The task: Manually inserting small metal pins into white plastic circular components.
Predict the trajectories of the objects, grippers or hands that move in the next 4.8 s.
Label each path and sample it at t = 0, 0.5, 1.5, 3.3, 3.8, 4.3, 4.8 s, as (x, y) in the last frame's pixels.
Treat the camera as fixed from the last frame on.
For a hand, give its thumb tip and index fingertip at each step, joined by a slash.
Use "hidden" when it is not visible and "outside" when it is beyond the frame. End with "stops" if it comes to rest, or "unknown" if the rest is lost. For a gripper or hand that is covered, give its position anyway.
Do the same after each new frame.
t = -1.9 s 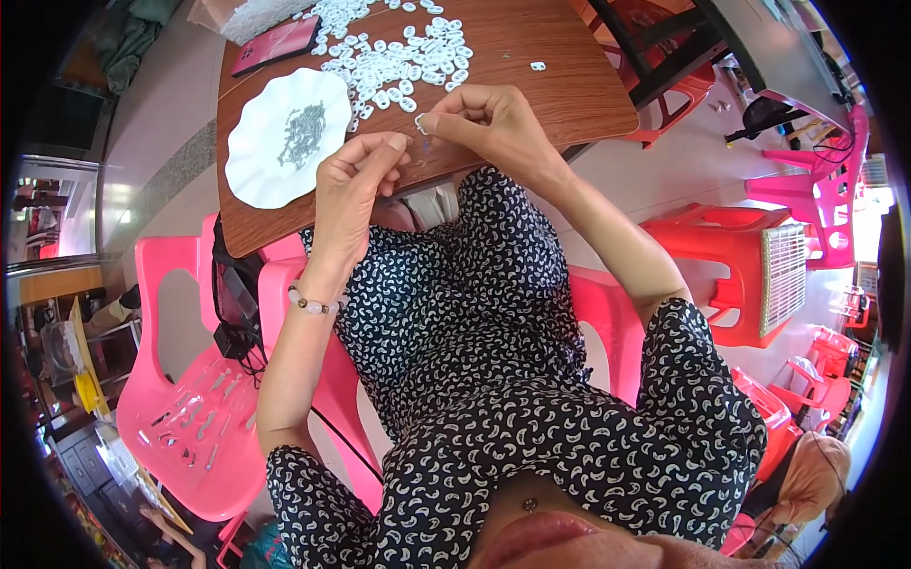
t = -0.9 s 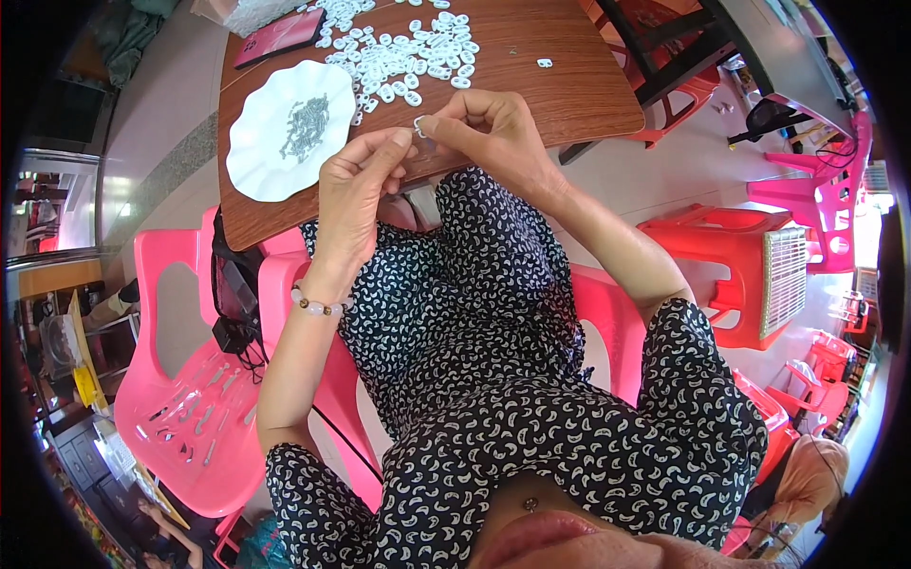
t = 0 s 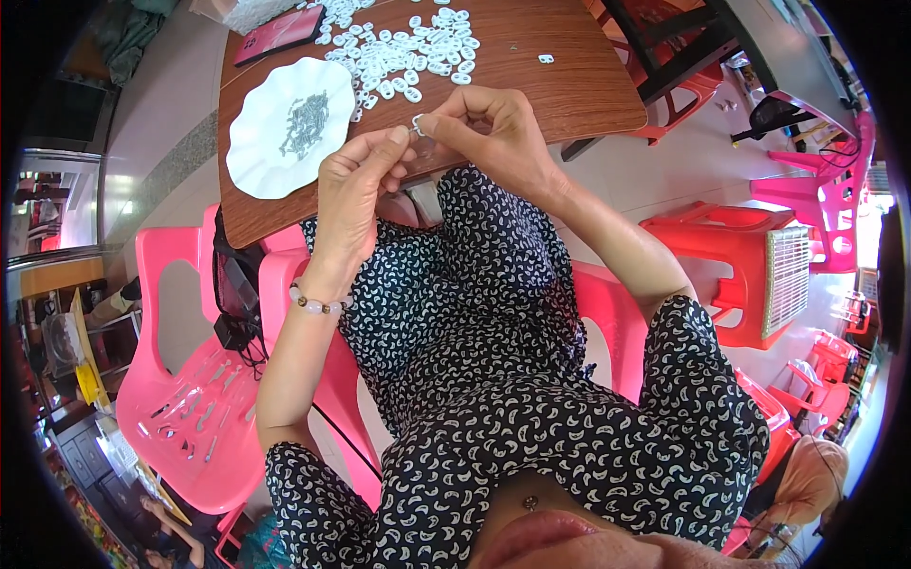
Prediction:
white plastic two-hole component: (419, 125) (417, 131) (415, 131) (416, 132) (418, 128) (417, 133) (429, 110)
left hand: (401, 131)/(410, 137) (404, 140)/(409, 142) (387, 134)/(403, 141) (389, 132)/(408, 134) (380, 131)/(399, 135) (397, 139)/(406, 142) (383, 131)/(398, 129)

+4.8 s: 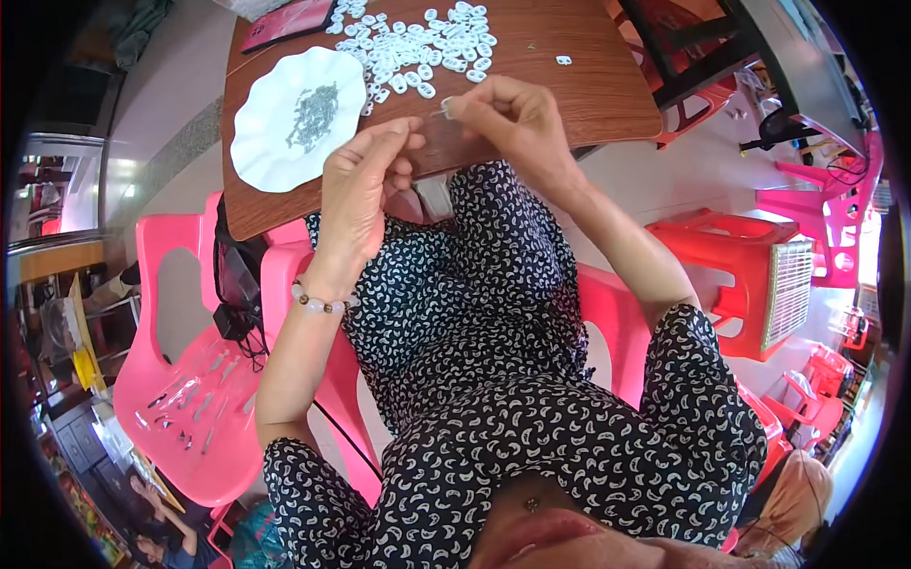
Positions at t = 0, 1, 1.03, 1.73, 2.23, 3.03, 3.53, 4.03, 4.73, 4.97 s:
white plastic two-hole component: (447, 107) (502, 70) (503, 70) (497, 72) (492, 74) (473, 83) (457, 108) stops
white plastic two-hole component: (426, 90) (426, 90) (426, 90) hidden hidden (447, 110) (437, 113) (426, 116) stops
left hand: (399, 126)/(413, 124) (329, 89)/(330, 82) (337, 85)/(340, 79) (427, 95)/(422, 89) (431, 96)/(428, 90) (446, 112)/(446, 93) (446, 117)/(455, 105) (415, 118)/(431, 109) stops
right hand: (456, 107)/(458, 117) (506, 70)/(507, 82) (506, 70)/(507, 82) (499, 72)/(498, 84) (493, 75)/(493, 83) (483, 84)/(474, 94) (467, 105)/(460, 117) (470, 101)/(465, 111) (459, 114)/(468, 128) (461, 114)/(470, 128)

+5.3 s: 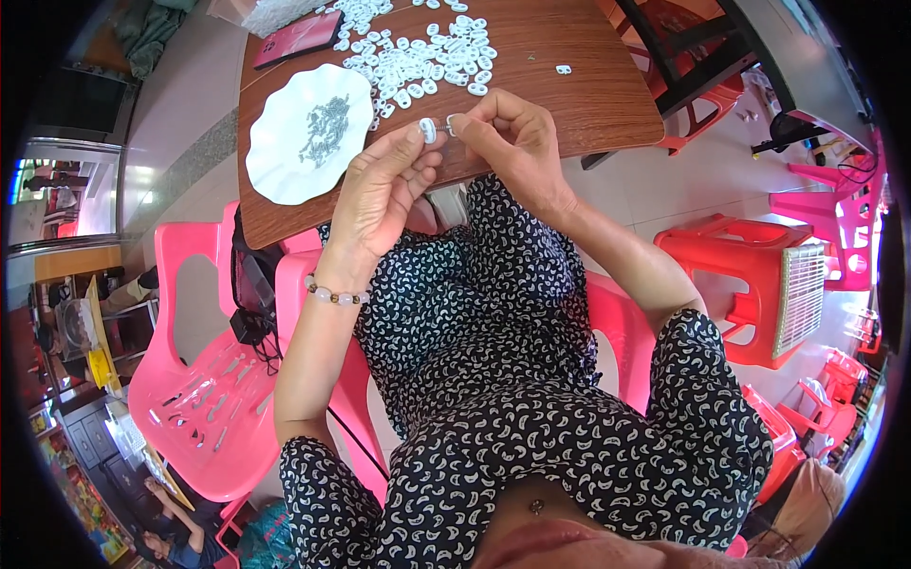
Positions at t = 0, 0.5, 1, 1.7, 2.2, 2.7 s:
white plastic two-hole component: (453, 125) (451, 125) (449, 129) (449, 144) (456, 150) (456, 164)
white plastic two-hole component: (427, 129) (427, 131) (428, 133) (438, 141) (443, 147) (446, 160)
left hand: (411, 134)/(429, 127) (411, 134)/(427, 128) (414, 137)/(427, 130) (414, 141)/(439, 136) (418, 148)/(448, 156) (425, 159)/(447, 164)
right hand: (456, 125)/(466, 137) (455, 124)/(465, 138) (453, 128)/(463, 140) (449, 155)/(432, 126) (455, 168)/(427, 133) (448, 188)/(410, 140)

